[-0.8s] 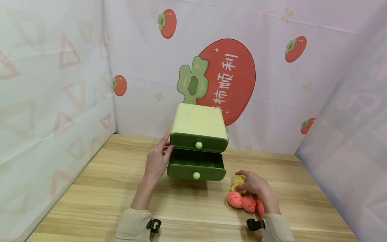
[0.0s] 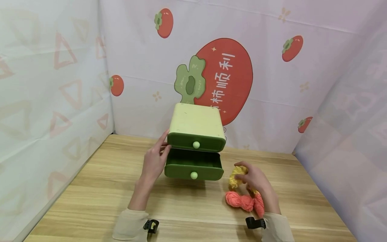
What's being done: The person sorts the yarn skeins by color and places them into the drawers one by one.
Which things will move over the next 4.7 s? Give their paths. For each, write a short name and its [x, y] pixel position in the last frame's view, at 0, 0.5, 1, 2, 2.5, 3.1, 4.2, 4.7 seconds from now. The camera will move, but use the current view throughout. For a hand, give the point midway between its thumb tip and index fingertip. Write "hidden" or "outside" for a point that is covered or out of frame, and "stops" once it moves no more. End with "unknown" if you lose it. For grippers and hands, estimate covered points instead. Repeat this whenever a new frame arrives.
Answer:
yellow yarn skein: [237, 177] [235, 164] [233, 157] [202, 159] [200, 158] [198, 162] [204, 161] [204, 161]
right hand: [235, 172] [237, 163] [238, 157] [211, 164] [206, 165] [201, 167] [229, 158] [245, 160]

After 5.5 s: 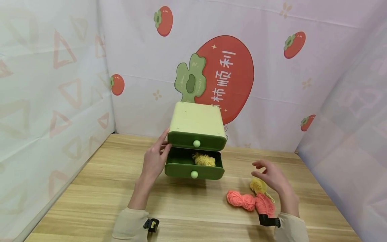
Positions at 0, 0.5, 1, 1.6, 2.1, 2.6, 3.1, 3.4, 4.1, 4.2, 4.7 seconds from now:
yellow yarn skein: [258, 186] [258, 186] [259, 185] [258, 183] [256, 176] [252, 169] [246, 163] [242, 160] [224, 155] [222, 154] [210, 157]
right hand: [254, 171] [256, 180] [257, 185] [257, 183] [254, 176] [250, 169] [245, 164] [241, 161] [224, 157] [222, 157] [212, 160]

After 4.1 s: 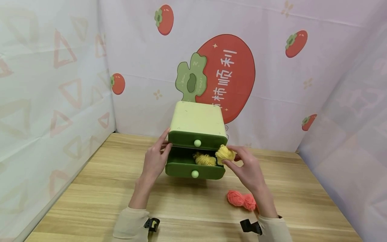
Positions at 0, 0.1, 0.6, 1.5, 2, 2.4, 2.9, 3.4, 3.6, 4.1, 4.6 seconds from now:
yellow yarn skein: [226, 155] [223, 154] [211, 157] [191, 158] [191, 158] [191, 158] [191, 158] [191, 158] [191, 158] hidden hidden
green drawer with round knob: [195, 168] [195, 168] [195, 168] [195, 168] [195, 168] [194, 167] [195, 168] [194, 164] [195, 162] [195, 159] [195, 157]
right hand: [225, 157] [223, 157] [213, 159] [204, 164] [200, 170] [193, 178] [194, 177] [194, 172] [194, 169] [194, 165] [194, 161]

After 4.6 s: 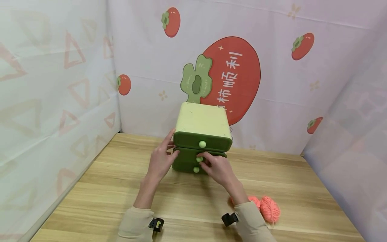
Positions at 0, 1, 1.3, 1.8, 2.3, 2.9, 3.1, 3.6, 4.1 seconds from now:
green drawer with round knob: [196, 169] [196, 168] [195, 168] [196, 168] [195, 169] [196, 173] [196, 176] [195, 180] [196, 184]
right hand: [199, 162] [195, 172] [195, 173] [196, 171] [195, 172] [196, 181] [196, 184] [195, 191] [195, 194]

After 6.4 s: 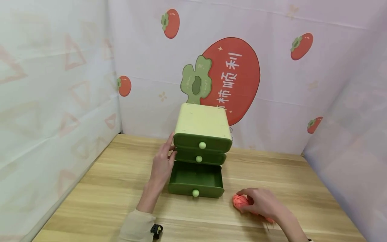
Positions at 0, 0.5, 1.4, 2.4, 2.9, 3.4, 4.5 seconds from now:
coral pink yarn skein: [244, 202] [243, 203] [239, 196] [213, 178] [196, 174] [186, 174] [184, 180]
right hand: [237, 204] [239, 205] [236, 198] [212, 181] [195, 176] [184, 176] [204, 178]

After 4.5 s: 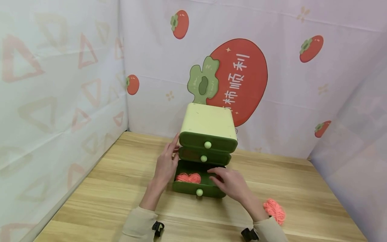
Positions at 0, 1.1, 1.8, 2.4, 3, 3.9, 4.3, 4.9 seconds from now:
coral pink yarn skein: [275, 212] [275, 212] [275, 212] [277, 212] [278, 215] [253, 197] [239, 186] [223, 177]
right hand: [209, 177] [252, 191] [262, 202] [273, 214] [275, 217] [252, 199] [239, 189] [223, 179]

